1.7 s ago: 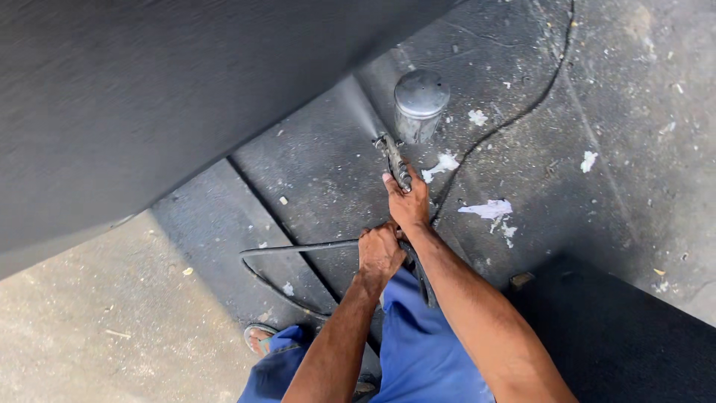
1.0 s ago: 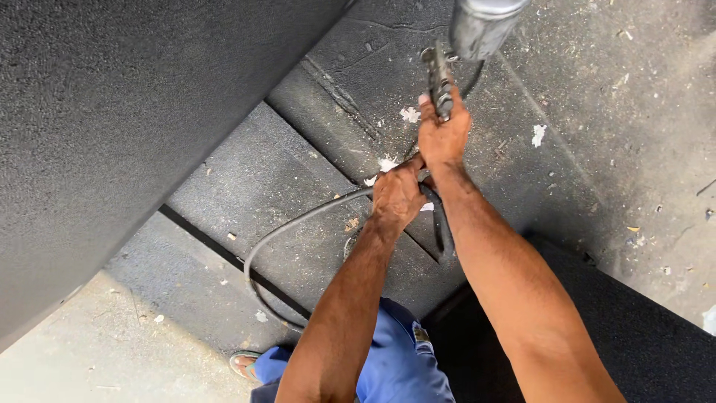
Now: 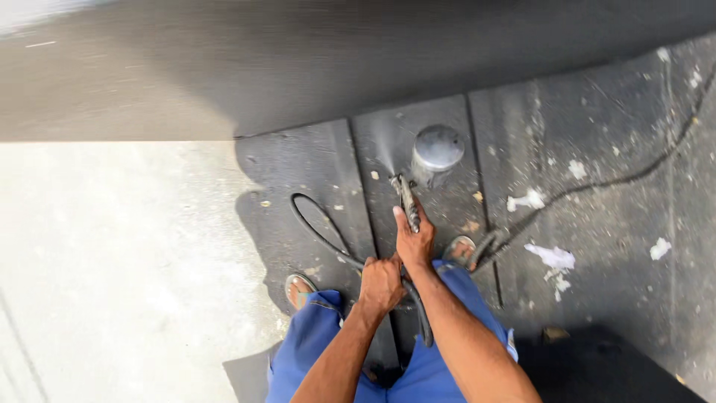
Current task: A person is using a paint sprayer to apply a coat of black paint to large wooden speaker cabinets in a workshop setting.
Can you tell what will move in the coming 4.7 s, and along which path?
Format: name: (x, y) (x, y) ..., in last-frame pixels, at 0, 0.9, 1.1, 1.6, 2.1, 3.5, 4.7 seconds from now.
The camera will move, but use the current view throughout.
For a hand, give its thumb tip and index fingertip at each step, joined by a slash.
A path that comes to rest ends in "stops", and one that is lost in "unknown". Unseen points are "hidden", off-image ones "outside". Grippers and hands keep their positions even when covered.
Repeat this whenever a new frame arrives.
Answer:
metal spray gun with paint cup: (408, 198) (260, 214) (311, 205) (454, 184) (605, 171) (473, 184) (286, 206)
black air hose: (352, 262) (298, 299) (340, 293) (382, 248) (497, 228) (401, 251) (318, 316)
left hand: (400, 278)/(399, 266) (294, 288)/(287, 281) (332, 284)/(327, 273) (442, 265)/(435, 256) (561, 253)/(555, 244) (461, 276)/(456, 263) (319, 293)/(313, 280)
right hand: (398, 202)/(413, 193) (252, 226)/(266, 207) (304, 216)/(315, 199) (445, 192)/(458, 181) (589, 177)/(597, 179) (464, 193)/(476, 183) (280, 219)/(292, 199)

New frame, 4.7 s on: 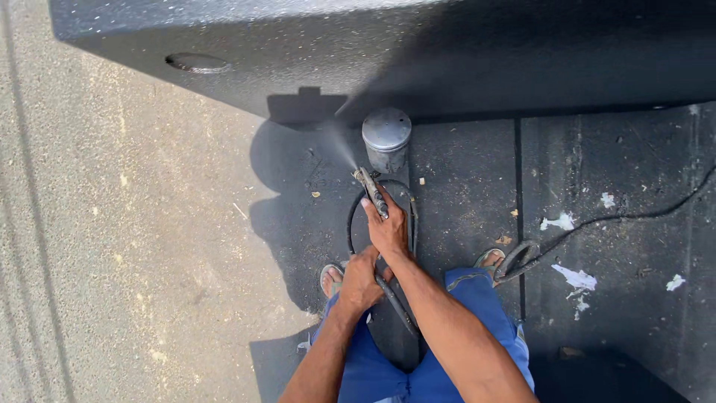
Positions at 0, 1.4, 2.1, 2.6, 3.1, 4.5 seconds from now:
metal spray gun with paint cup: (371, 189) outside (667, 192) (466, 194) (311, 196) (708, 198)
black air hose: (387, 291) (662, 218) (573, 237) (465, 302) (338, 303) (614, 247)
left hand: (390, 270)/(384, 259) outside (641, 280)/(627, 265) (466, 286)/(460, 274) (345, 278)/(336, 272) (689, 292)/(671, 277)
right hand: (367, 199)/(375, 184) outside (656, 196)/(655, 201) (457, 202)/(467, 193) (305, 207)/(315, 190) (693, 201)/(693, 203)

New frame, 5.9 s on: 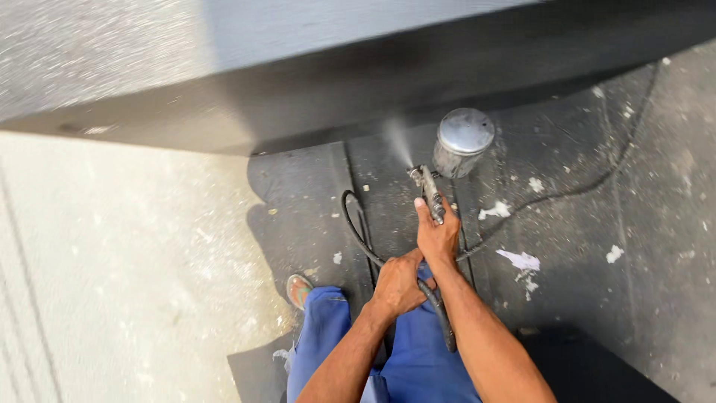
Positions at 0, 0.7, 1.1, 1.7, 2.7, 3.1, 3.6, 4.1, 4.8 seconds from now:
metal spray gun with paint cup: (430, 189) (224, 224) (241, 216) (224, 218) (529, 179) (667, 162) outside (540, 182) (243, 216)
black air hose: (428, 293) (266, 337) (243, 350) (262, 344) (459, 238) (561, 220) (602, 212) (465, 248) (282, 363)
left hand: (435, 279)/(425, 268) (266, 334)/(268, 287) (233, 340)/(262, 278) (263, 270)/(274, 265) (512, 252)/(512, 256) (637, 236)/(632, 238) (698, 231)/(691, 225) (518, 271)/(517, 258) (285, 298)/(288, 280)
right hand: (418, 196)/(432, 190) (218, 238)/(230, 218) (233, 230)/(247, 207) (217, 229)/(229, 207) (519, 185)/(532, 174) (639, 167)/(648, 168) outside (524, 187)/(528, 190) (235, 232)/(246, 211)

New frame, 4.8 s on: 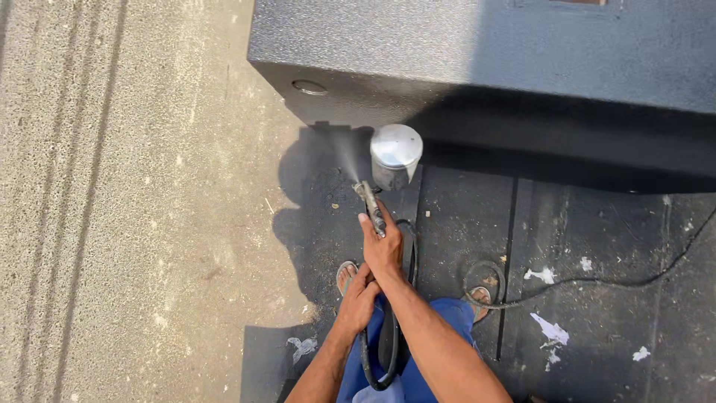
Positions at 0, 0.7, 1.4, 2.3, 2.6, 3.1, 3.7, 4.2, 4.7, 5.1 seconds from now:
metal spray gun with paint cup: (371, 204) (459, 215) outside outside (613, 258) (396, 217) (394, 203) (607, 249) outside outside
black air hose: (365, 345) (432, 362) (626, 315) (643, 313) (532, 302) (377, 374) (381, 367) (540, 400) (674, 332) outside
left hand: (381, 287)/(387, 273) (451, 300)/(461, 288) (688, 352)/(689, 345) outside/(707, 349) (580, 342)/(581, 326) (396, 309)/(407, 284) (398, 295)/(411, 282) (576, 339)/(579, 335) outside outside
right hand: (364, 215)/(372, 200) (451, 226)/(459, 211) (713, 282)/outside outside (602, 260)/(612, 255) (387, 231)/(400, 211) (386, 216)/(397, 195) (598, 258)/(603, 244) outside outside

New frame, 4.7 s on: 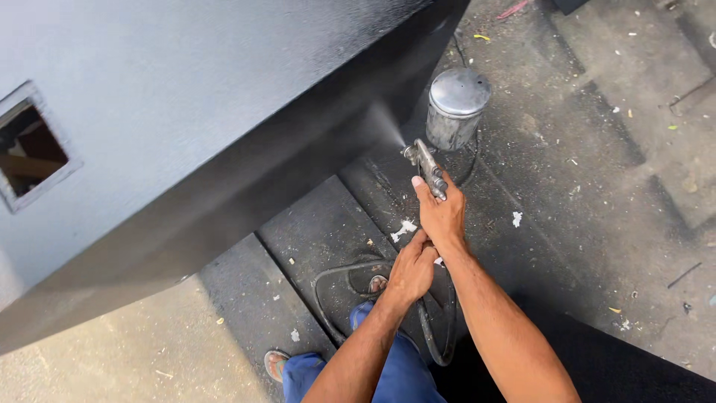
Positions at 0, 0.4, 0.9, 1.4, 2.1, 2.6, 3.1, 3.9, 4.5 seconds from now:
metal spray gun with paint cup: (428, 166) (506, 114) (392, 196) (182, 332) (80, 386) (297, 255) (464, 141) (380, 198) (94, 386)
black air hose: (378, 263) (414, 231) (347, 289) outside outside outside (400, 257) (334, 302) outside
left hand: (432, 252)/(441, 239) (485, 202)/(492, 191) (397, 291)/(407, 277) outside/(248, 377) outside (332, 346)/(342, 330) (461, 238)/(469, 231) (390, 297)/(398, 290) outside
right hand: (416, 176)/(427, 167) (486, 125)/(497, 127) (379, 209)/(397, 191) (174, 356)/(189, 318) outside/(85, 371) (289, 276)/(303, 249) (449, 156)/(464, 147) (367, 218)/(383, 195) outside/(106, 371)

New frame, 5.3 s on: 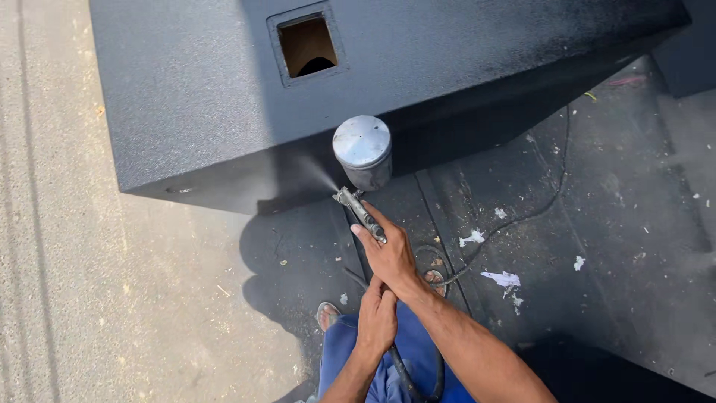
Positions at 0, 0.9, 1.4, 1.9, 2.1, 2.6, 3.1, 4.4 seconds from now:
metal spray gun with paint cup: (358, 210) (684, 132) (629, 149) (396, 209) (292, 238) (240, 240) (478, 187) (582, 157)
black air hose: (398, 362) (623, 260) (588, 291) (417, 370) (352, 389) (320, 385) (482, 349) (502, 257)
left hand: (391, 291)/(401, 279) (663, 207)/(664, 208) (622, 232)/(620, 227) (418, 301)/(428, 285) (338, 318)/(347, 294) (303, 308)/(309, 304) (485, 282)/(494, 275) (576, 254)/(578, 250)
right hand: (355, 226)/(362, 202) (666, 141)/(672, 143) (613, 158)/(628, 151) (390, 226)/(399, 203) (288, 257)/(295, 231) (238, 261)/(245, 230) (472, 202)/(477, 181) (571, 172)/(580, 156)

